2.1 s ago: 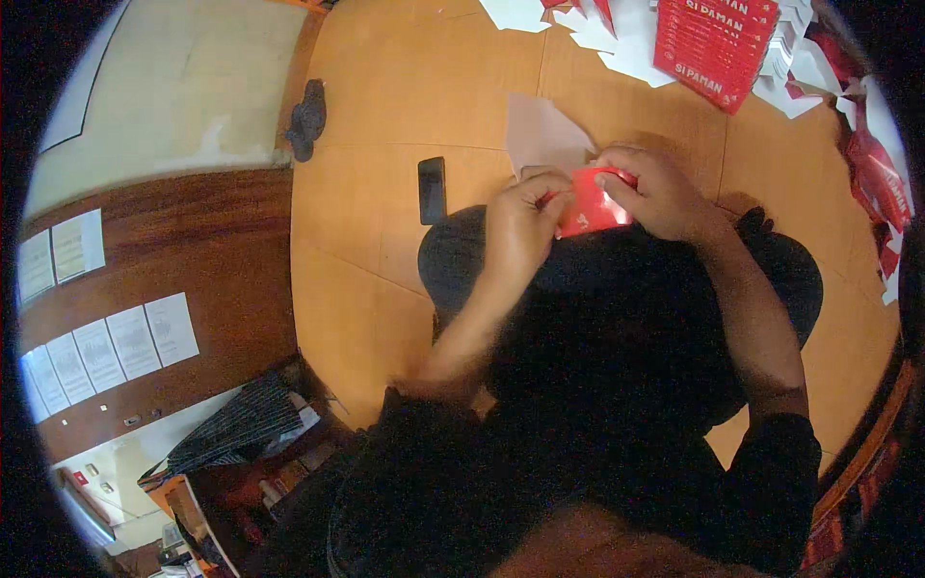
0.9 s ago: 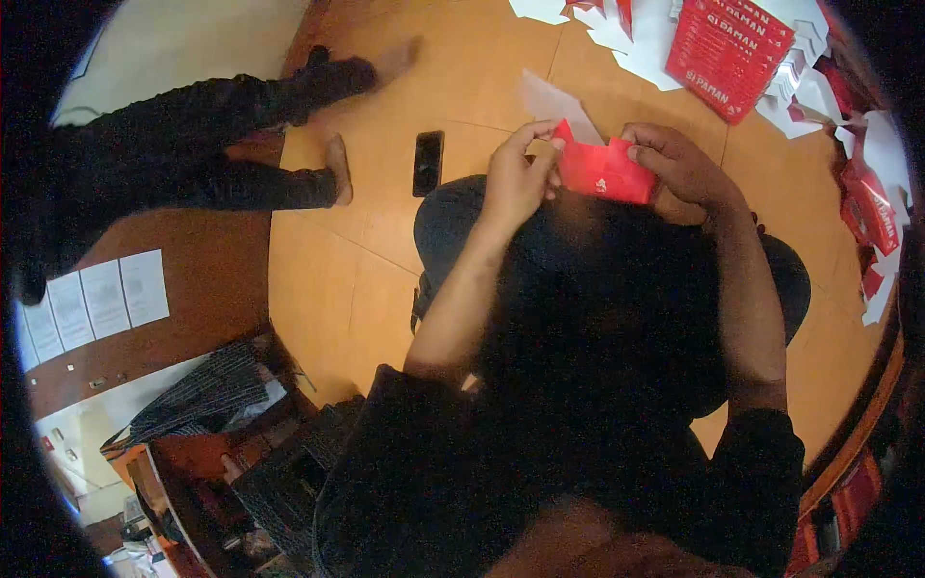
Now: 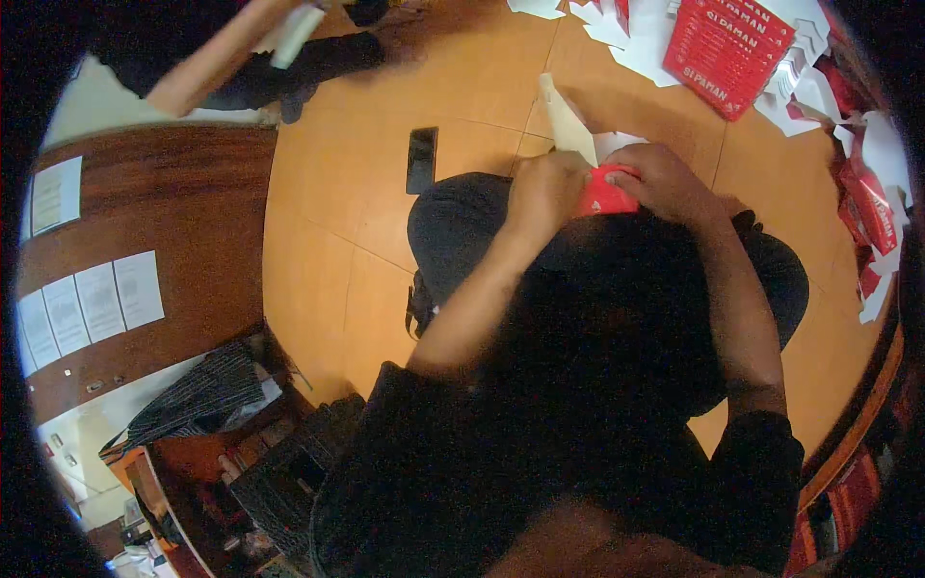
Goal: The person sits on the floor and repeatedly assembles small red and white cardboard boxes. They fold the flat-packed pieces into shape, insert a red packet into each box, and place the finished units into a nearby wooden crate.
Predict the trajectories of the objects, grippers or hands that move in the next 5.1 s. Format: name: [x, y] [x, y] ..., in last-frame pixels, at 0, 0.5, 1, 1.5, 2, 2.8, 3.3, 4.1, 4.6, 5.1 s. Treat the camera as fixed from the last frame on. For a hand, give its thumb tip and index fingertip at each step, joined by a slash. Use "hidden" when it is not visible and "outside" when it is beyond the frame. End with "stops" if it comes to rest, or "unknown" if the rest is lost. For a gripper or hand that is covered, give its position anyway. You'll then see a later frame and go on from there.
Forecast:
red and white cardboard box: [604, 173] [627, 171] [616, 247] [599, 362] [586, 350] [591, 331] [595, 321] [597, 298] [590, 272] [597, 256]
left hand: [584, 174]/[583, 171] [570, 187]/[525, 160] [545, 234]/[543, 206] [552, 354]/[566, 301] [542, 310]/[563, 293] [528, 275]/[548, 279] [542, 309]/[540, 281] [528, 279]/[548, 253] [546, 257]/[541, 257] [541, 228]/[537, 230]
right hand: [614, 182]/[612, 167] [584, 221]/[593, 215] [615, 297]/[623, 275] [689, 336]/[672, 286] [665, 326]/[648, 284] [669, 306]/[656, 305] [682, 300]/[668, 292] [684, 256]/[658, 254] [646, 279]/[640, 255] [652, 279]/[649, 236]

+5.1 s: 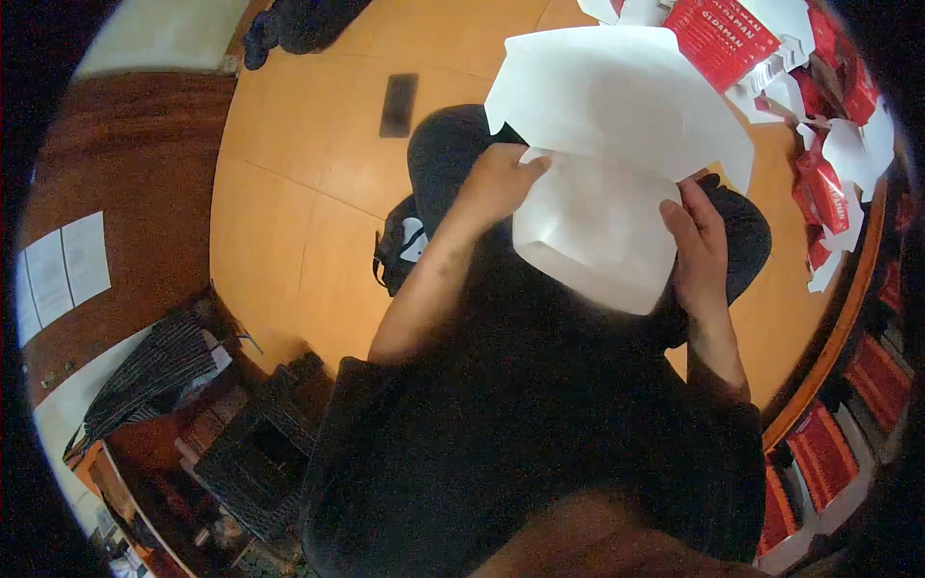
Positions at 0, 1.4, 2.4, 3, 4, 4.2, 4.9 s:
red and white cardboard box: [604, 188] [846, 127] [738, 133] [715, 71] [698, 69] [692, 57] [683, 51]
stack of nested red and white boxes: [723, 36] [749, 8] [646, 58] [619, 67] [617, 68] [610, 65] [611, 76]
left hand: [547, 162]/[537, 167] outside [638, 129]/[637, 128] [634, 135]/[649, 130] [630, 121]/[634, 114] [629, 122]/[639, 114] [623, 121]/[646, 112]
right hand: [663, 205]/[657, 173] [821, 91]/[819, 83] [771, 107]/[773, 87] [740, 74]/[751, 62] [700, 47]/[717, 45] [625, 54]/[646, 55] [655, 53]/[657, 52]

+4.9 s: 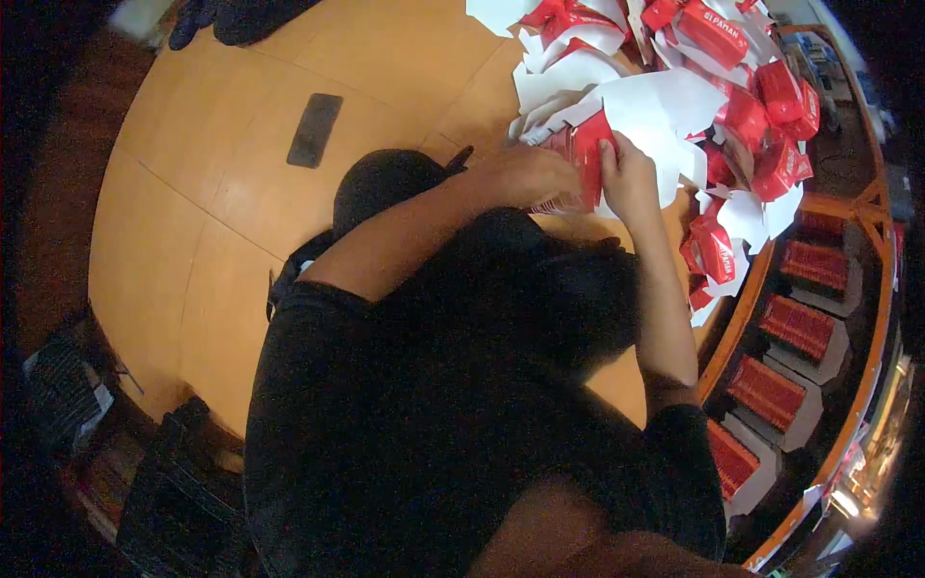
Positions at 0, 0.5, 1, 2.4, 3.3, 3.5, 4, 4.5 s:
red and white cardboard box: [629, 144] [629, 143] [632, 134] [615, 161] [595, 174] [597, 181] [604, 181] hidden
stack of nested red and white boxes: [554, 156] [557, 161] [556, 159] [594, 202] [587, 176] [590, 181] [596, 182] [569, 120]
red and white cardboard box: hidden hidden hidden [784, 207] [784, 207] [789, 214] [852, 218] [641, 169]
left hand: [549, 197]/[572, 191] [553, 192]/[573, 184] [553, 194]/[573, 185] [567, 146]/[549, 150] [552, 140]/[534, 145] [551, 149]/[535, 154] [557, 152]/[543, 152] [561, 161]/[570, 145]
right hand: [603, 143]/[602, 139] [597, 136]/[582, 145] [596, 144]/[605, 145] [666, 177]/[658, 179] [780, 197]/[781, 205] [789, 167]/[781, 174] [818, 203]/[822, 200] [649, 264]/[645, 258]

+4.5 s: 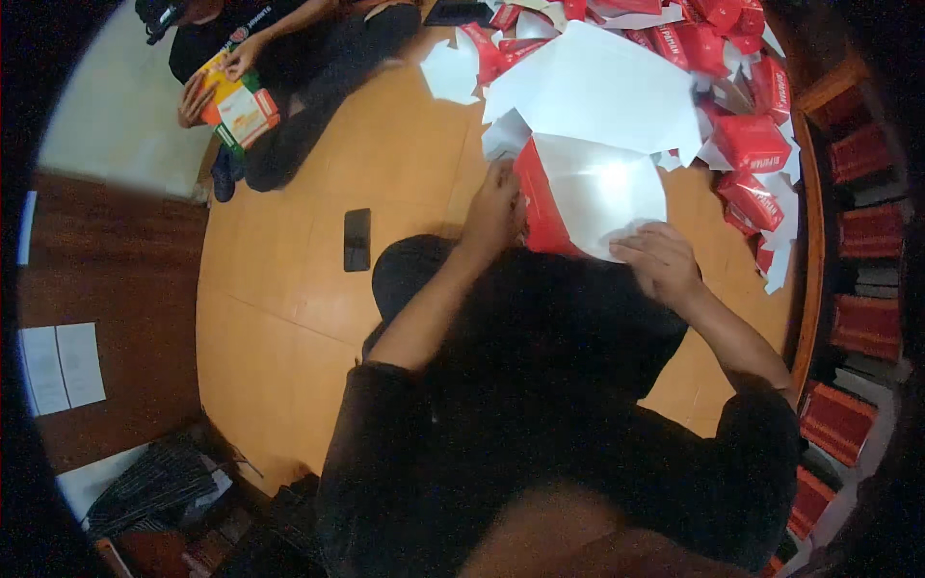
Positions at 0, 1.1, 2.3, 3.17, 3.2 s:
stack of nested red and white boxes: [513, 159] [517, 187] [527, 200] [535, 231] [537, 231]
red and white cardboard box: [593, 166] [583, 171] [600, 167] [602, 181] [603, 181]
left hand: [525, 196]/[525, 179] [534, 225]/[534, 214] [527, 225]/[535, 215] [523, 224]/[536, 203] [522, 227]/[536, 204]
right hand: [633, 251]/[620, 247] [583, 225]/[574, 205] [538, 172]/[559, 180] [535, 177]/[555, 184] [534, 178]/[554, 187]

